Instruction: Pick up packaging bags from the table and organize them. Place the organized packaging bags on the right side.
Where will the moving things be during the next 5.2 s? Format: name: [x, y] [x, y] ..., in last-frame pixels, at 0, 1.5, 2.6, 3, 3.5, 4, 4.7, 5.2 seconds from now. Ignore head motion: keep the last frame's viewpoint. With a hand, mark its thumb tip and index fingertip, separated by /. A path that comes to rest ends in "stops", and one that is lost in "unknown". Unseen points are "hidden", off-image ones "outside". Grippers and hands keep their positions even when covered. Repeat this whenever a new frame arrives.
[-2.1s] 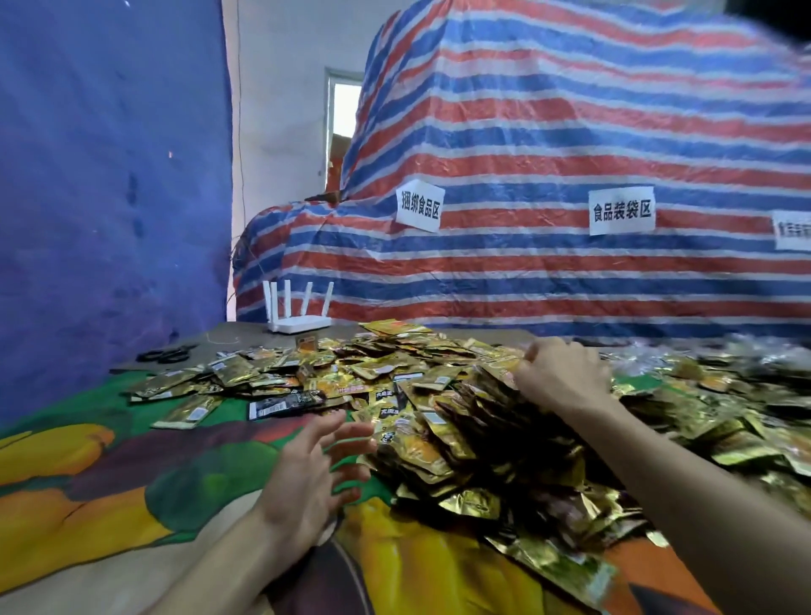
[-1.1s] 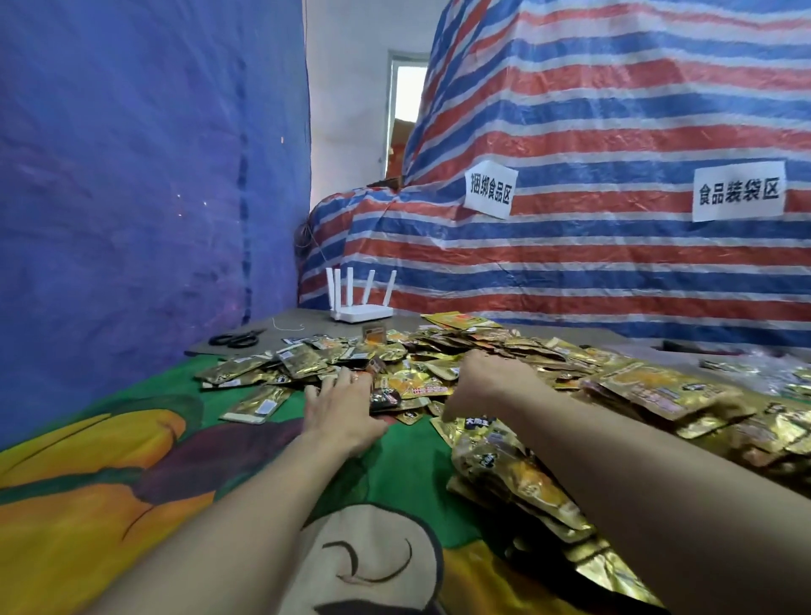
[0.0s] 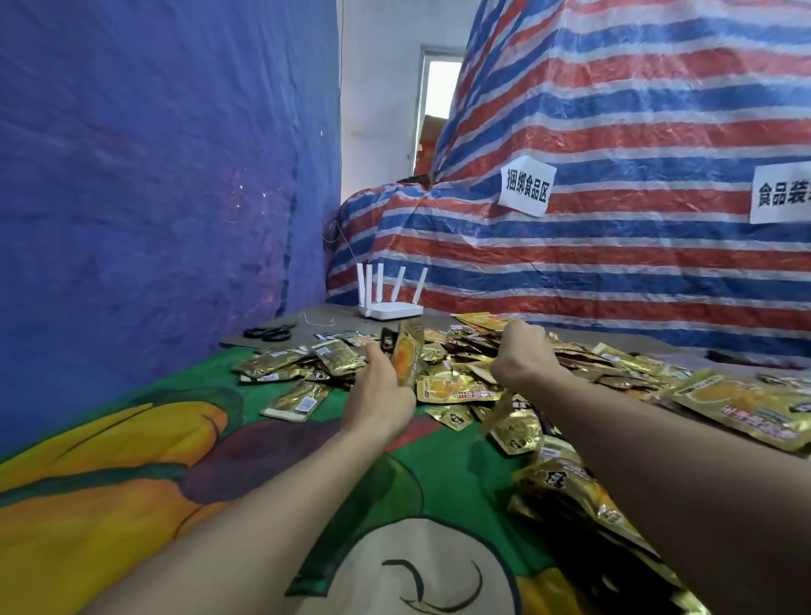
stack of gold snack packets: [404, 353] [585, 525] outside hidden hidden hidden hidden hidden
left hand: [390, 389]/[381, 341] [456, 455]/[458, 428] [507, 488]/[491, 439] [631, 497]/[583, 439] [652, 555]/[645, 506] [684, 590]/[676, 530] [580, 492]/[610, 459] [514, 510]/[548, 466]
right hand: [512, 360]/[504, 361] [486, 428]/[487, 409] [493, 393]/[461, 429] [629, 392]/[618, 394] outside outside [757, 519]/[754, 528] [555, 458]/[553, 477]

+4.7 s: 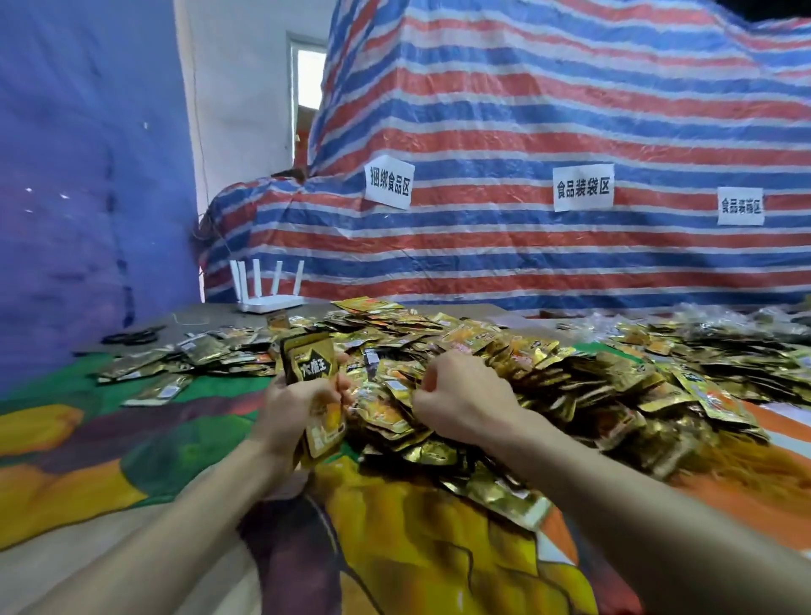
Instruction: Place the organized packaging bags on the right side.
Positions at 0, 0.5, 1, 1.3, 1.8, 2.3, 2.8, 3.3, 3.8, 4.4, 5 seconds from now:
stack of gold snack packets: [314, 391] [278, 419] [282, 421] [273, 416] [256, 408] [254, 383] [244, 376] [276, 371] [296, 397] [452, 292] [470, 344]
left hand: [339, 400]/[354, 378] [291, 415]/[324, 390] [301, 414]/[327, 384] [285, 398]/[310, 367] [266, 388]/[285, 374] [263, 370]/[277, 369] [252, 361]/[261, 369] [288, 363]/[306, 376] [302, 379]/[325, 374] [321, 394]/[341, 395] [349, 405]/[358, 403]
right hand: [423, 395]/[428, 401] [330, 385]/[327, 395] [342, 381]/[339, 394] [351, 364]/[344, 369] [323, 395]/[328, 347] [275, 427]/[293, 381] [320, 391]/[304, 351] [284, 407]/[310, 347] [297, 402]/[313, 374] [448, 285]/[463, 266] [510, 330]/[527, 331]

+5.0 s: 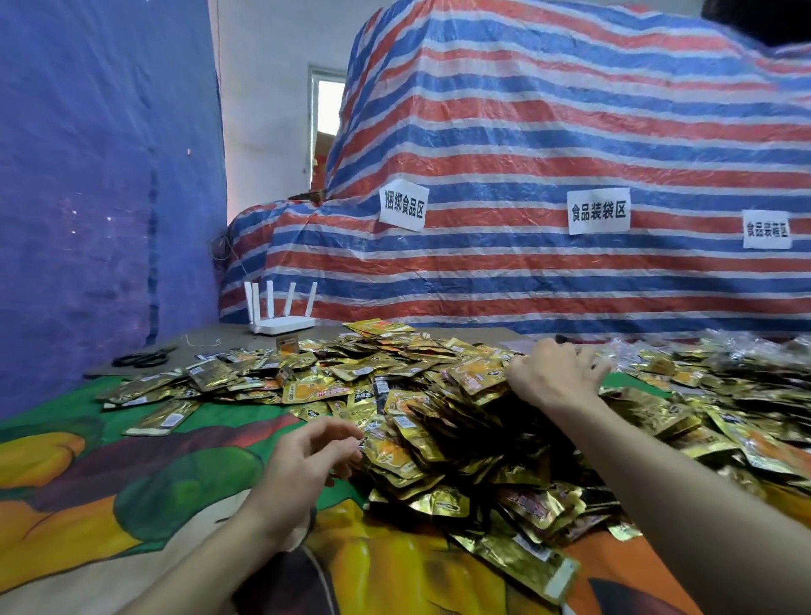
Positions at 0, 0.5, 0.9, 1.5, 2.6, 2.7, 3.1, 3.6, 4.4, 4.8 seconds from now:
stack of gold and orange snack packets: hidden [320, 389] [320, 389] [313, 391] [296, 352] [292, 351] [265, 401] [284, 433] [314, 410] [279, 425]
left hand: [354, 445]/[363, 443] [294, 412]/[294, 402] [304, 408]/[291, 371] [298, 384]/[293, 382] [211, 405]/[201, 422] [223, 414]/[202, 432] [218, 458]/[216, 432] [232, 459]/[214, 409] [231, 393]/[199, 389] [249, 418]/[247, 402]
right hand: [528, 364]/[545, 366] [364, 380]/[362, 377] [352, 389]/[366, 350] [306, 414]/[345, 384] [312, 342]/[312, 351] [309, 331]/[309, 339] [301, 345]/[288, 366] [277, 387]/[296, 403] [312, 419]/[317, 387] [319, 419]/[311, 388]

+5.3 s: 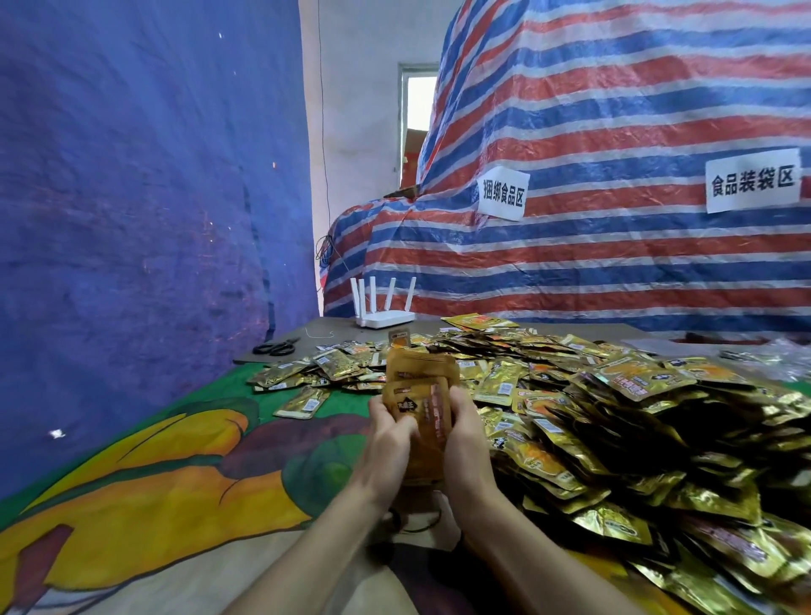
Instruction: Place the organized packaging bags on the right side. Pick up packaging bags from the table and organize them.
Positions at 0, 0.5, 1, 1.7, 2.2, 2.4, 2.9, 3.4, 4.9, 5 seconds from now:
stack of gold and orange snack packets: [422, 412] [430, 425] [439, 400] [514, 470] [505, 424] [472, 405] [449, 450] [425, 454] [424, 412] [428, 408]
left hand: [413, 427]/[407, 402] [451, 461]/[456, 443] [465, 444]/[465, 441] [523, 484]/[538, 446] [535, 456]/[528, 453] [517, 438]/[510, 436] [484, 463]/[505, 437] [461, 456]/[464, 449] [449, 394]/[462, 390] [455, 388]/[475, 385]
right hand: [442, 386]/[415, 391] [452, 403]/[424, 417] [480, 409]/[479, 394] outside outside outside [631, 421]/[618, 423] [461, 424]/[473, 421] [495, 444]/[504, 373] [482, 454]/[493, 380]

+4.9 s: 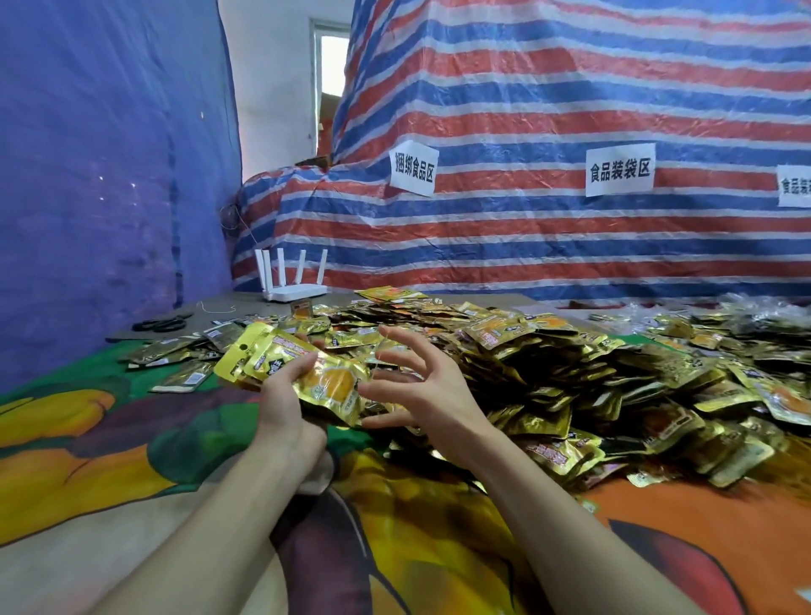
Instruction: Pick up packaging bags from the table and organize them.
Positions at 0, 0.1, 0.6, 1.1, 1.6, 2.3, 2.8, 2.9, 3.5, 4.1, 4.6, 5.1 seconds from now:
stack of gold and orange snack packets: [298, 370] [301, 365] [338, 354] [352, 381] [441, 364] hidden hidden hidden hidden hidden hidden hidden
stack of gold snack packets: hidden hidden hidden hidden hidden hidden hidden hidden [327, 308] [353, 326] [310, 386] [283, 407]
left hand: [324, 352]/[337, 348] [328, 345]/[349, 341] [366, 345]/[376, 345] [366, 358]/[390, 353] [326, 367]/[343, 366] [239, 372]/[232, 350] [230, 363]/[225, 341] [226, 358]/[226, 351] [220, 333]/[217, 329] [233, 313]/[237, 310] [283, 352]/[277, 340] [233, 343]/[250, 354]
right hand: [356, 392]/[372, 328] [343, 402]/[361, 335] [336, 401]/[374, 323] [362, 381]/[370, 355] [430, 337]/[444, 330] [339, 349]/[348, 339] [299, 373]/[343, 340] [306, 371]/[342, 359] [334, 323]/[334, 319] [375, 291]/[384, 278] [346, 343]/[336, 338] [364, 346]/[343, 345]

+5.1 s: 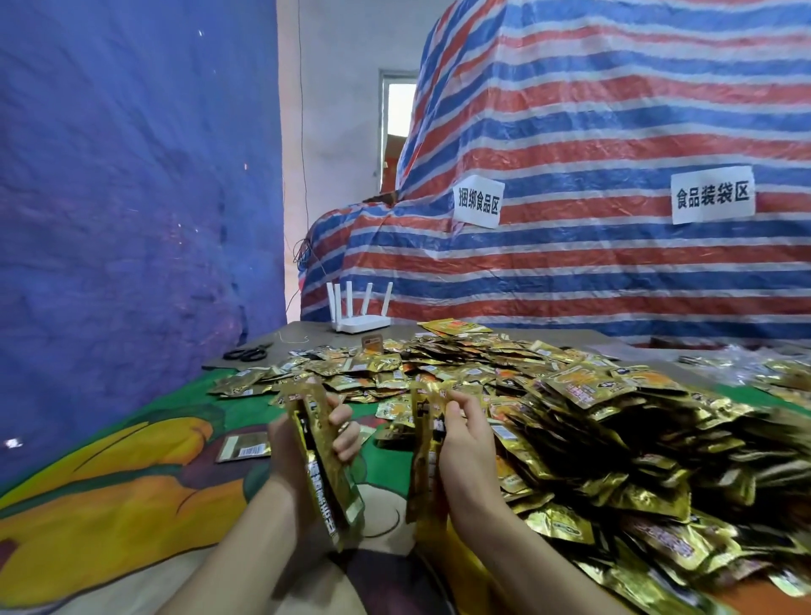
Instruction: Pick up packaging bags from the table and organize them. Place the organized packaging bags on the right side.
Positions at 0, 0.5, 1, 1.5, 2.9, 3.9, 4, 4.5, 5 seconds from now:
stack of gold snack packets: [374, 459] [402, 466] [430, 450] [418, 439] [458, 458] [433, 468] [435, 471] [420, 462] [400, 471]
thin yellow rubber band: hidden hidden hidden hidden hidden [616, 461] [531, 452] [451, 440] [443, 452]
left hand: [334, 395]/[343, 403] [401, 413]/[410, 406] [429, 410]/[446, 410] [437, 462]/[418, 411] [488, 499]/[474, 453] [478, 480]/[474, 447] [470, 476]/[472, 451] [449, 458]/[444, 448] [421, 473]/[440, 455]
right hand: [451, 397]/[430, 396] [430, 403]/[411, 417] [471, 400]/[462, 401] [450, 374]/[420, 401] outside [621, 448]/[622, 462] [531, 441]/[526, 444] [455, 424]/[448, 412] [492, 423]/[473, 423]

